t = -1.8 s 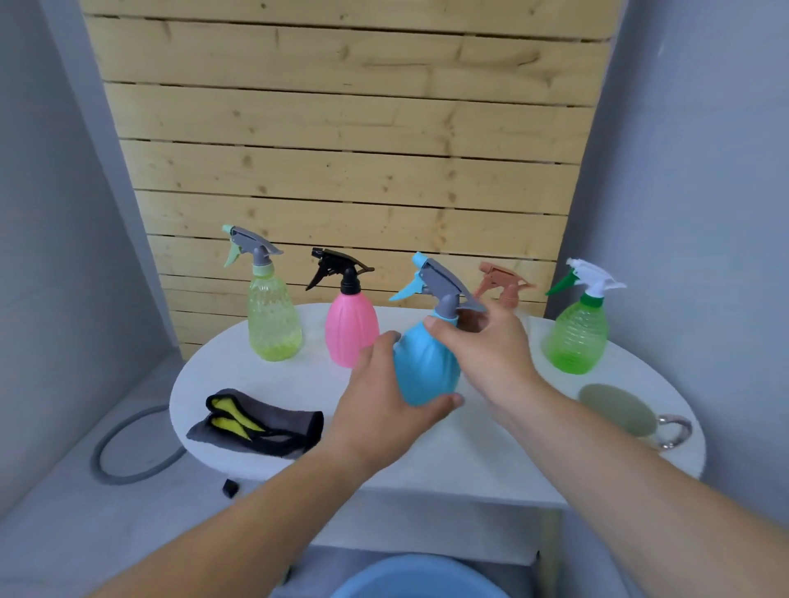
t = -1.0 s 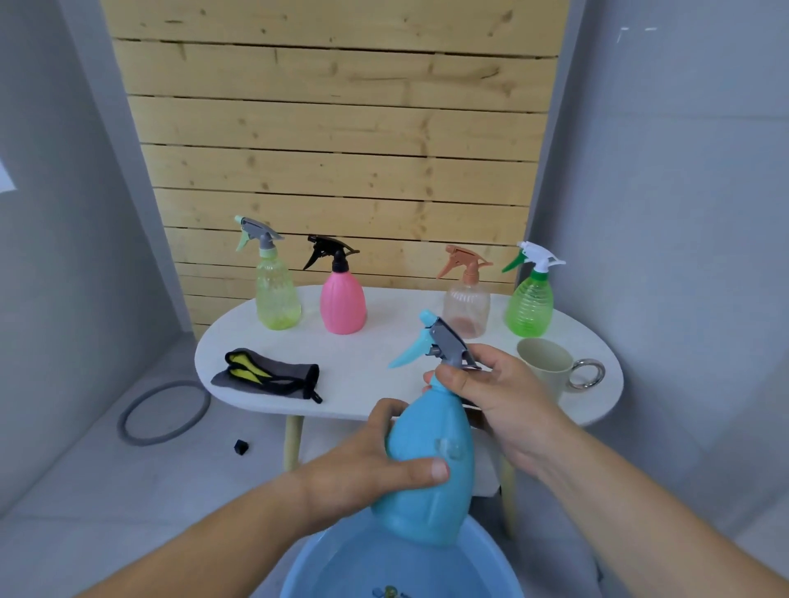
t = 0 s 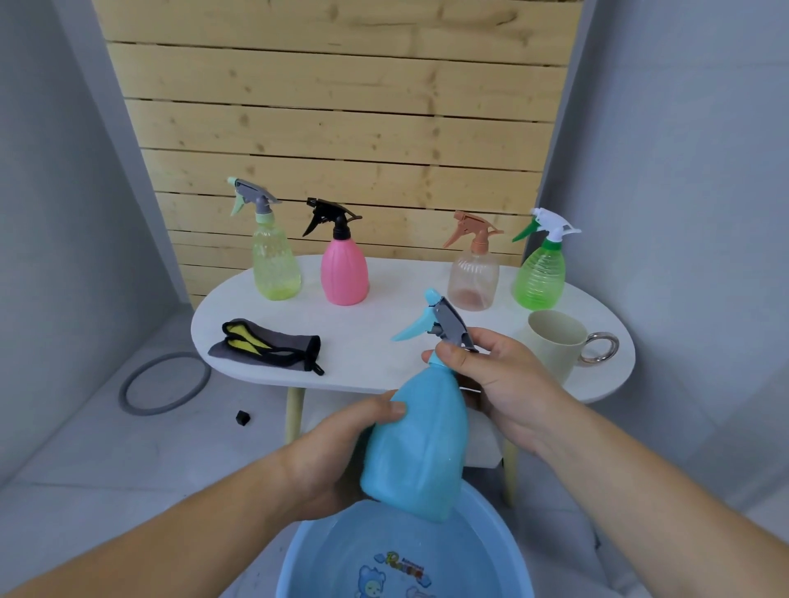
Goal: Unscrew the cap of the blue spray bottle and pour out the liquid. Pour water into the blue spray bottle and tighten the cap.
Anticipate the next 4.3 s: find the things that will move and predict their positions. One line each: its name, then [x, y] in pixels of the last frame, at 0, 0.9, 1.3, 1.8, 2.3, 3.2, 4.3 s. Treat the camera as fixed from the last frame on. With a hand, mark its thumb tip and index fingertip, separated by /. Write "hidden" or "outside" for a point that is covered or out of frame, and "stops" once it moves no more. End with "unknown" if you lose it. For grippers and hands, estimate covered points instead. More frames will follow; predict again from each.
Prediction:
blue spray bottle body: [419, 444] [393, 446] [380, 470] [387, 469] [397, 460] [444, 456] [392, 512]
blue and grey spray head: [448, 323] [463, 301] [473, 300] [449, 336] [442, 335] [448, 346] [448, 346]
cream mug with ring handle: [555, 342] [555, 342] [555, 342] [555, 342] [555, 342] [538, 344] [466, 562]
left hand: [418, 415]/[440, 410] [396, 428]/[406, 408] [395, 463]/[383, 431] [402, 463]/[388, 429] [413, 455]/[398, 420] [461, 462]/[445, 413] [402, 527]/[397, 464]
right hand: [435, 347]/[432, 339] [448, 307]/[454, 313] [457, 301]/[470, 316] [434, 332]/[467, 344] [434, 339]/[450, 355] [596, 357]/[589, 366] [478, 549]/[489, 561]

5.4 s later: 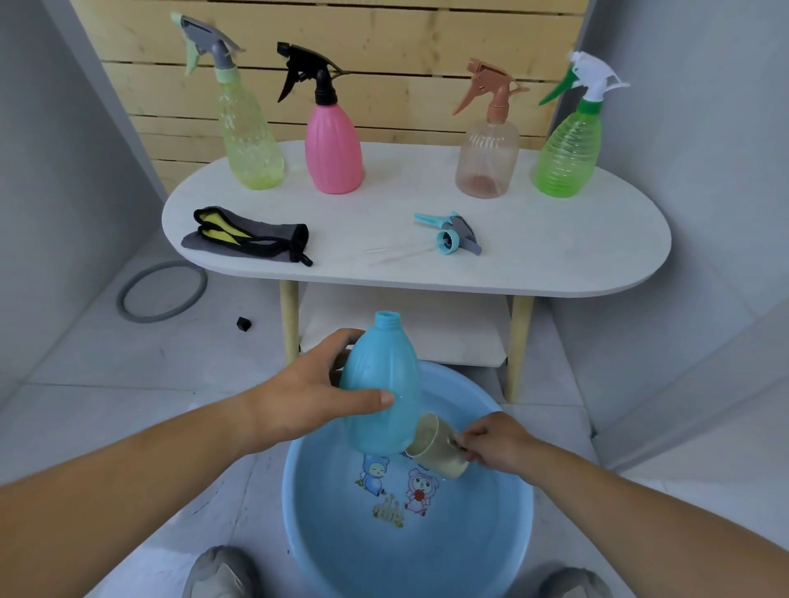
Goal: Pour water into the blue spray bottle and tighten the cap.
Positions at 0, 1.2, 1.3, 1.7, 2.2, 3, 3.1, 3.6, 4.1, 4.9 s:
blue spray bottle body: [382, 386] [381, 350] [382, 351] [384, 351] [384, 358] [384, 366] [384, 365] [383, 366] [374, 399] [395, 458]
cream mug with ring handle: [435, 446] [445, 217] [445, 215] [443, 218] [442, 211] [443, 194] [442, 190] [423, 208] [417, 325] [445, 452]
left hand: [390, 399]/[383, 343] [390, 372]/[383, 296] [392, 374]/[383, 295] [396, 379]/[386, 296] [394, 385]/[385, 306] [396, 397]/[386, 315] [396, 395]/[385, 313] [394, 396]/[386, 315] [388, 427]/[374, 352] [408, 482]/[390, 418]
right hand: [455, 437]/[464, 456] [538, 228]/[526, 230] [533, 227]/[524, 236] [532, 232]/[524, 233] [527, 231]/[514, 224] [531, 236]/[523, 229] [531, 238]/[523, 231] [513, 261]/[512, 254] [469, 328]/[462, 349] [461, 443]/[466, 468]

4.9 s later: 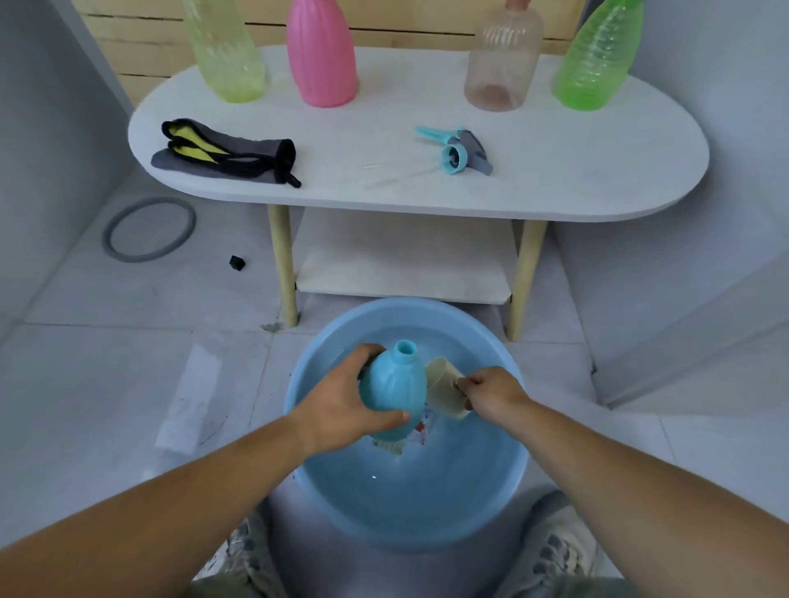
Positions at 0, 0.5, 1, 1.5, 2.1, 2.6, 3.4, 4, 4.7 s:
blue spray bottle body: [394, 391] [390, 387] [370, 366] [343, 343] [366, 347] [368, 345] [373, 342] stops
cream mug with ring handle: [445, 387] [445, 389] [423, 352] [419, 260] [416, 228] [422, 218] [428, 203] [422, 193] [404, 210]
left hand: [408, 414]/[390, 352] [404, 408]/[385, 348] [385, 391]/[362, 330] [357, 376]/[339, 298] [384, 377]/[364, 303] [387, 373]/[366, 305] [392, 368]/[370, 301] stops
right hand: [461, 378]/[466, 402] [462, 382]/[468, 402] [453, 351]/[455, 372] [497, 260]/[481, 275] [505, 237]/[499, 251] [506, 230]/[496, 242] [514, 231]/[498, 231] [508, 241]/[497, 239] [480, 264]/[478, 268]

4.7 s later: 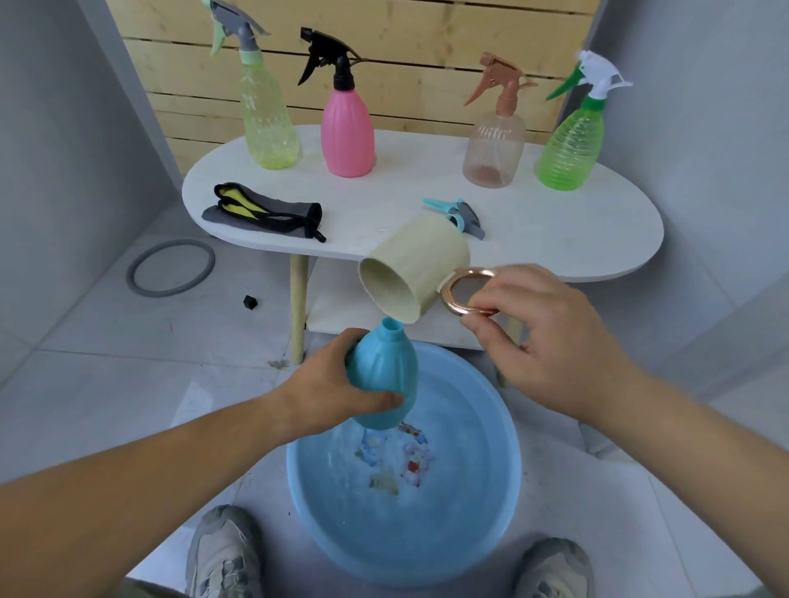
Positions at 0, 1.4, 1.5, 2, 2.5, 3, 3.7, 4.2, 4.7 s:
blue spray bottle body: [383, 375] [378, 384] [375, 382] [354, 365] [373, 365] [383, 370] stops
cream mug with ring handle: [414, 266] [428, 420] [425, 413] [429, 356] [422, 295] [430, 289] [434, 279] [434, 274] [434, 272]
left hand: [399, 396]/[382, 340] [391, 411]/[380, 353] [389, 408]/[377, 351] [372, 391]/[352, 334] [388, 386]/[369, 330] [398, 391]/[379, 334] stops
right hand: [472, 311]/[470, 314] [444, 416]/[443, 434] [445, 411]/[445, 429] [475, 353]/[473, 375] [497, 300]/[482, 316] [493, 301]/[488, 324] [493, 296]/[490, 308] stops

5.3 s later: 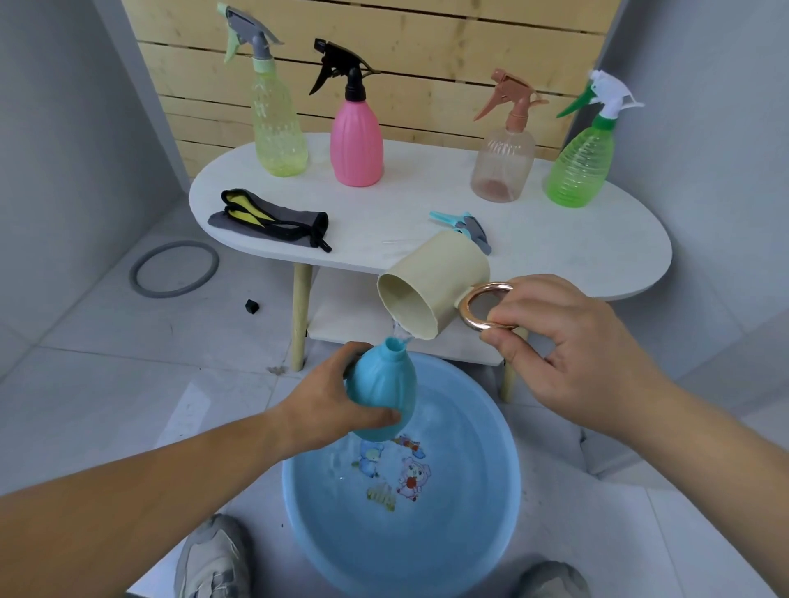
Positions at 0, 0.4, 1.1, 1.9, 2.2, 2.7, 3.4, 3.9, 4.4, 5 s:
blue spray bottle body: [382, 390] [381, 389] [381, 402] [384, 414] [381, 412] [372, 396] [382, 385] stops
cream mug with ring handle: [433, 284] [418, 289] [439, 404] [434, 445] [429, 438] [439, 368] [437, 305] [439, 304] stops
left hand: [397, 415]/[382, 352] [396, 413]/[381, 353] [394, 428]/[381, 364] [395, 442]/[386, 380] [394, 440]/[384, 377] [388, 425]/[375, 358] [398, 411]/[383, 345] stops
right hand: [492, 325]/[490, 327] [480, 337]/[482, 338] [459, 391]/[460, 408] [444, 437]/[446, 456] [442, 432]/[443, 452] [486, 368]/[479, 385] [516, 318]/[500, 327] [506, 318]/[497, 336] stops

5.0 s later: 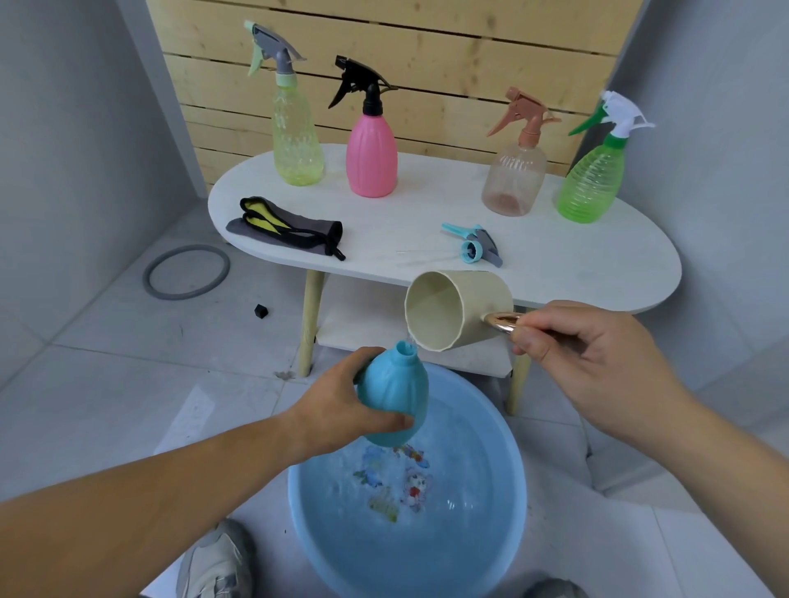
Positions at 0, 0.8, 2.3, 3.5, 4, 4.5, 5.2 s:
blue spray bottle body: [394, 395] [390, 393] [411, 367] [426, 337] [410, 334] [408, 333] [419, 335]
blue and grey spray head: [477, 244] [477, 244] [477, 244] [477, 244] [470, 242] [488, 175] [495, 72]
cream mug with ring handle: [457, 309] [472, 353] [576, 254] [612, 195] stops
left hand: [409, 420]/[397, 355] [406, 418]/[391, 353] [425, 398]/[414, 331] [441, 367]/[429, 295] [424, 360]/[413, 292] [425, 358]/[410, 293] [438, 361]/[425, 295]
right hand: [516, 334]/[507, 345] [504, 350]/[505, 373] [638, 257]/[635, 270] [501, 193]/[499, 210] [461, 236]/[485, 242] [466, 188]/[492, 166] [464, 130]/[506, 40]

